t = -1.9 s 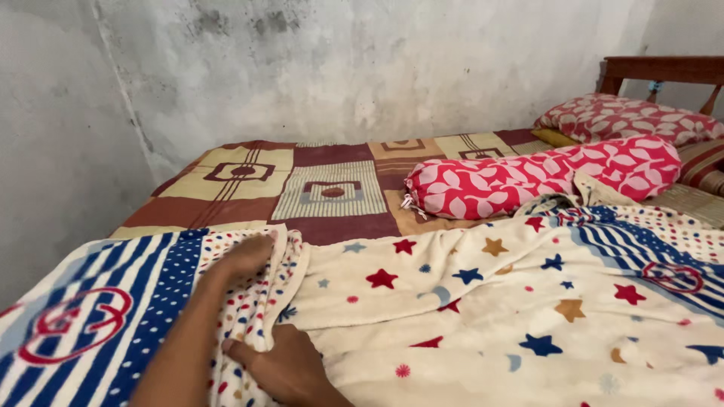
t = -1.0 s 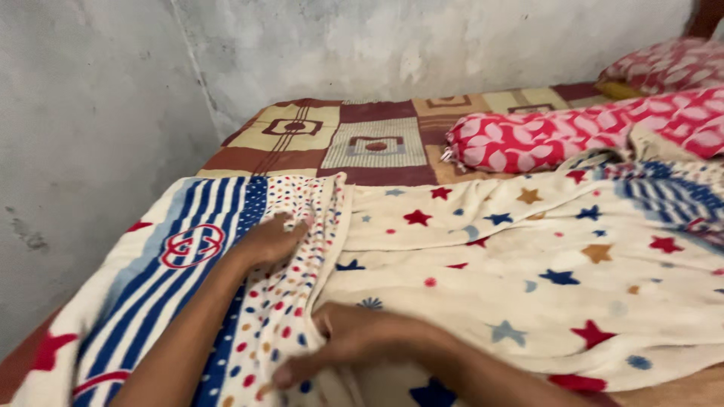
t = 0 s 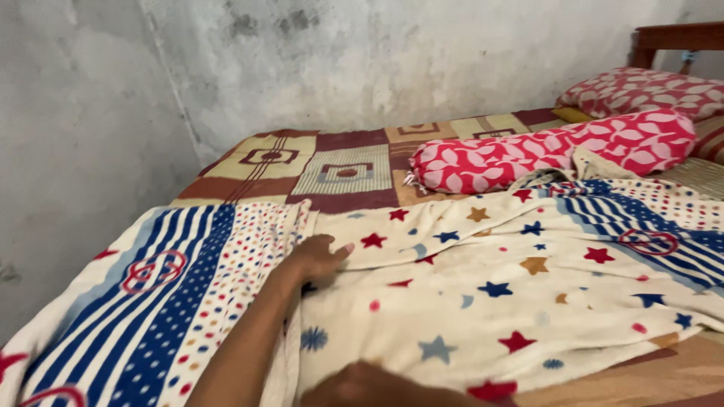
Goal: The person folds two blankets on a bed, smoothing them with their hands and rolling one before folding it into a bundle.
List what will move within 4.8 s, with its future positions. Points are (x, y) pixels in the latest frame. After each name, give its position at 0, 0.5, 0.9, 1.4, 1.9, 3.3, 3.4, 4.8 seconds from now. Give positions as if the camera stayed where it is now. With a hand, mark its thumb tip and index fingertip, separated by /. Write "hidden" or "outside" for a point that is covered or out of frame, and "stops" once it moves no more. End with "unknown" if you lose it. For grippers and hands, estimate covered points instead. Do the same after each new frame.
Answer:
cream star-patterned blanket with blue striped and dotted borders: (385, 292) (385, 286) (401, 280) (414, 275) (429, 269) (436, 268) (436, 269) (428, 273)
left hand: (352, 249)/(329, 240) (364, 273)/(341, 249) (363, 237)/(360, 231) (362, 213)/(356, 218) (347, 187)/(341, 182) (500, 262)/(488, 239) (527, 273)/(523, 256) (586, 315)/(556, 277)
right hand: outside/(328, 399) (384, 296)/(388, 272) (383, 304)/(385, 275) (379, 310)/(378, 277) (390, 306)/(375, 285) (523, 275)/(548, 255) (561, 278)/(587, 261) (603, 253)/(633, 230)

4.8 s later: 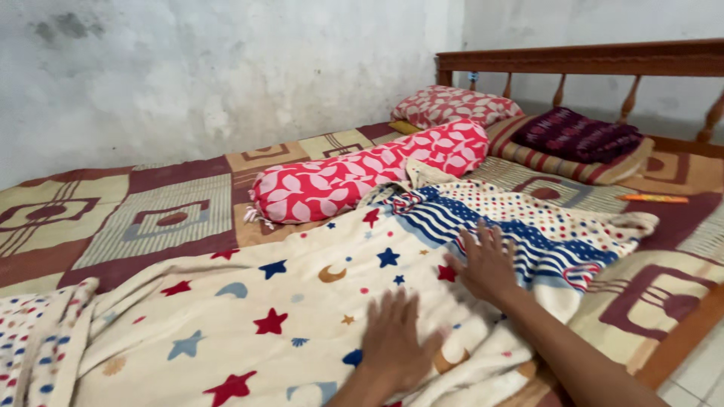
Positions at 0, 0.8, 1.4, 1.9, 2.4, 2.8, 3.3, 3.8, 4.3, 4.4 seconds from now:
cream star-patterned blanket with blue striped and dotted borders: (288, 324) (283, 342) (287, 337) (273, 341) (268, 343) (269, 338) (258, 347) (235, 350) stops
left hand: (441, 332)/(411, 296) (280, 285)/(251, 274) (252, 295)/(218, 284) (251, 295)/(229, 282) (210, 299)/(164, 296) (216, 277)/(210, 263) (136, 348)/(125, 341) (124, 330)/(132, 329) (138, 338)/(132, 334) (137, 334)/(133, 335)
right hand: (444, 258)/(463, 231) (308, 301)/(322, 269) (368, 280)/(387, 256) (274, 343)/(281, 304) (298, 325)/(307, 291) (298, 321)/(307, 287) (301, 319)/(308, 287) (306, 319)/(311, 287) (188, 328)/(193, 314) (154, 330)/(155, 327)

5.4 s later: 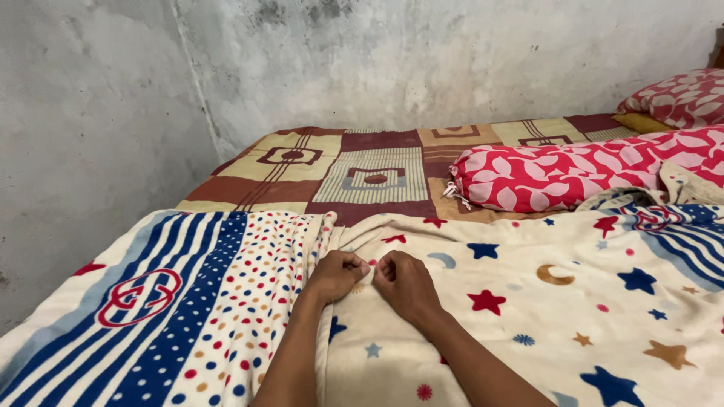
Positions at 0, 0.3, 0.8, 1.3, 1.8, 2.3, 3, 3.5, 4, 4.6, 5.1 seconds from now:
cream star-patterned blanket with blue striped and dotted borders: (475, 317) (475, 317) (475, 317) (475, 317) (475, 317) (475, 317) (475, 317) (438, 317) (378, 340) (342, 390) (336, 358)
left hand: (367, 269)/(364, 271) (367, 268)/(364, 269) (370, 269)/(367, 270) (369, 265)/(366, 269) (366, 264)/(365, 265) (368, 265)/(366, 265) (373, 260)/(366, 255) (325, 236)/(323, 222) (84, 316)/(46, 317) outside outside/(164, 374)
right hand: (377, 272)/(385, 271) (389, 262)/(390, 266) (379, 272)/(384, 270) (413, 244)/(408, 251) (381, 262)/(382, 255) (386, 253)/(390, 258) (380, 270)/(394, 247) (338, 261)/(338, 234) (276, 312)/(269, 283) (274, 303)/(277, 287) (101, 290)/(165, 251)

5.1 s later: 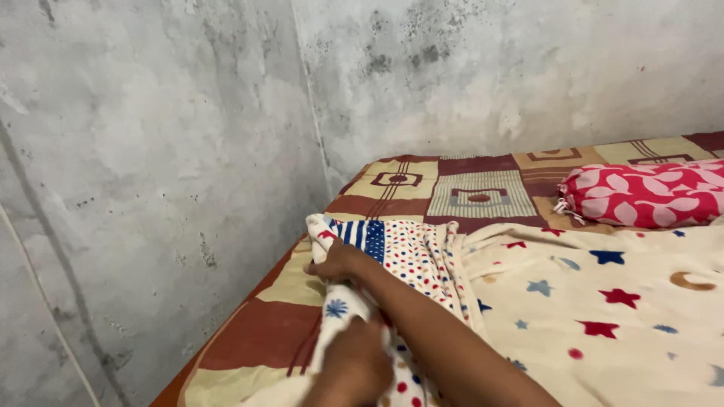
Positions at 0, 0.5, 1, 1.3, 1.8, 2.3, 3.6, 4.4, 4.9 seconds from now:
cream star-patterned blanket with blue striped and dotted borders: (543, 311) (502, 296) (612, 323) (645, 324) (634, 306) (625, 279) (566, 250) (598, 268) (641, 310)
left hand: (381, 353)/(379, 325) (367, 359)/(335, 336) (507, 385)/(483, 350) (463, 285)/(449, 267) (439, 263)/(419, 265) (420, 238)/(409, 235) (420, 219)/(390, 209) (449, 241)/(440, 225) (435, 263)/(421, 244)
right hand: (310, 268)/(341, 247) (357, 233)/(346, 217) (454, 247)/(466, 236) (453, 263)/(463, 238) (440, 283)/(451, 258) (445, 283)/(461, 262) (485, 218)/(492, 200) (452, 242)/(453, 233) (452, 292)/(458, 270)

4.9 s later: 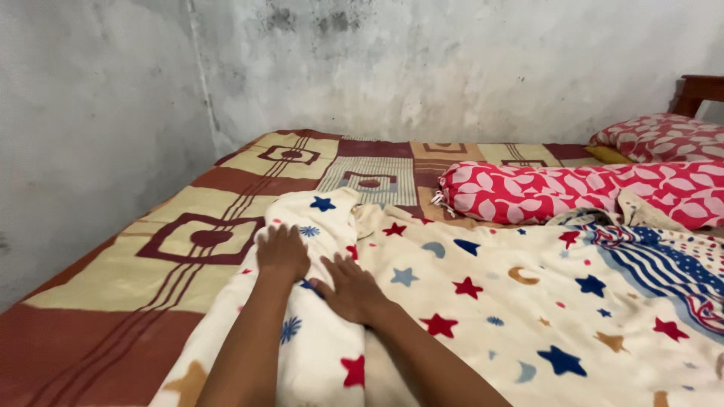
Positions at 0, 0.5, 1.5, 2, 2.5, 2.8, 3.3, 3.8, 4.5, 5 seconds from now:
cream star-patterned blanket with blue striped and dotted borders: (458, 305) (482, 339) (470, 335) (489, 334) (469, 312) (480, 314) (550, 315) (577, 319) (565, 285) (542, 280)
left hand: (305, 250)/(292, 230) (273, 298)/(248, 275) (254, 311)/(219, 320) (303, 384)/(291, 292) (305, 372)/(308, 318) (353, 384)/(368, 356) outside/(600, 369) (487, 366)/(450, 317) (460, 276)/(461, 263) (442, 251)/(425, 227)
right hand: (314, 283)/(326, 258) (287, 309)/(302, 279) (281, 312)/(295, 296) (239, 265)/(287, 262) (298, 256)/(316, 232) (302, 246)/(289, 227) (470, 243)/(476, 223) (434, 271)/(440, 247) (418, 264)/(421, 240) (465, 249)/(473, 246)

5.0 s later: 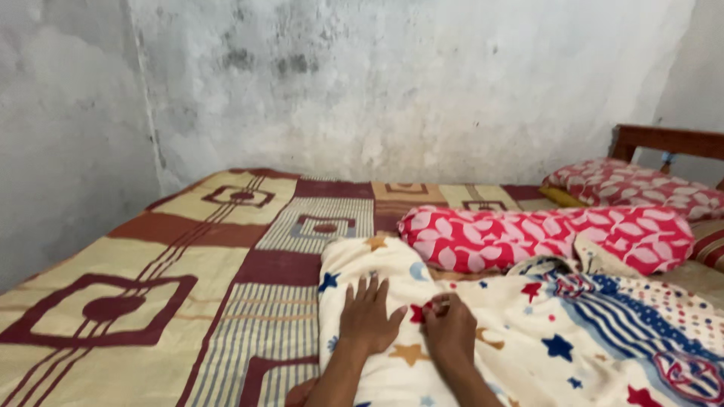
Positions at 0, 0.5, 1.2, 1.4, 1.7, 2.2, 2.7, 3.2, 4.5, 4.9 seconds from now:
left hand: (402, 309)/(383, 281) (402, 312)/(382, 280) (413, 298)/(413, 290) (418, 303)/(421, 302) (404, 297)/(408, 296) (343, 266)/(337, 248) (393, 281)/(392, 274) (387, 286)/(385, 287) outside outside
right hand: (426, 307)/(434, 303) (423, 300)/(427, 299) (442, 302)/(438, 305) (442, 305)/(439, 306) (438, 303)/(436, 308) (410, 319)/(422, 296) (415, 312)/(428, 291) (414, 312)/(426, 292) outside outside

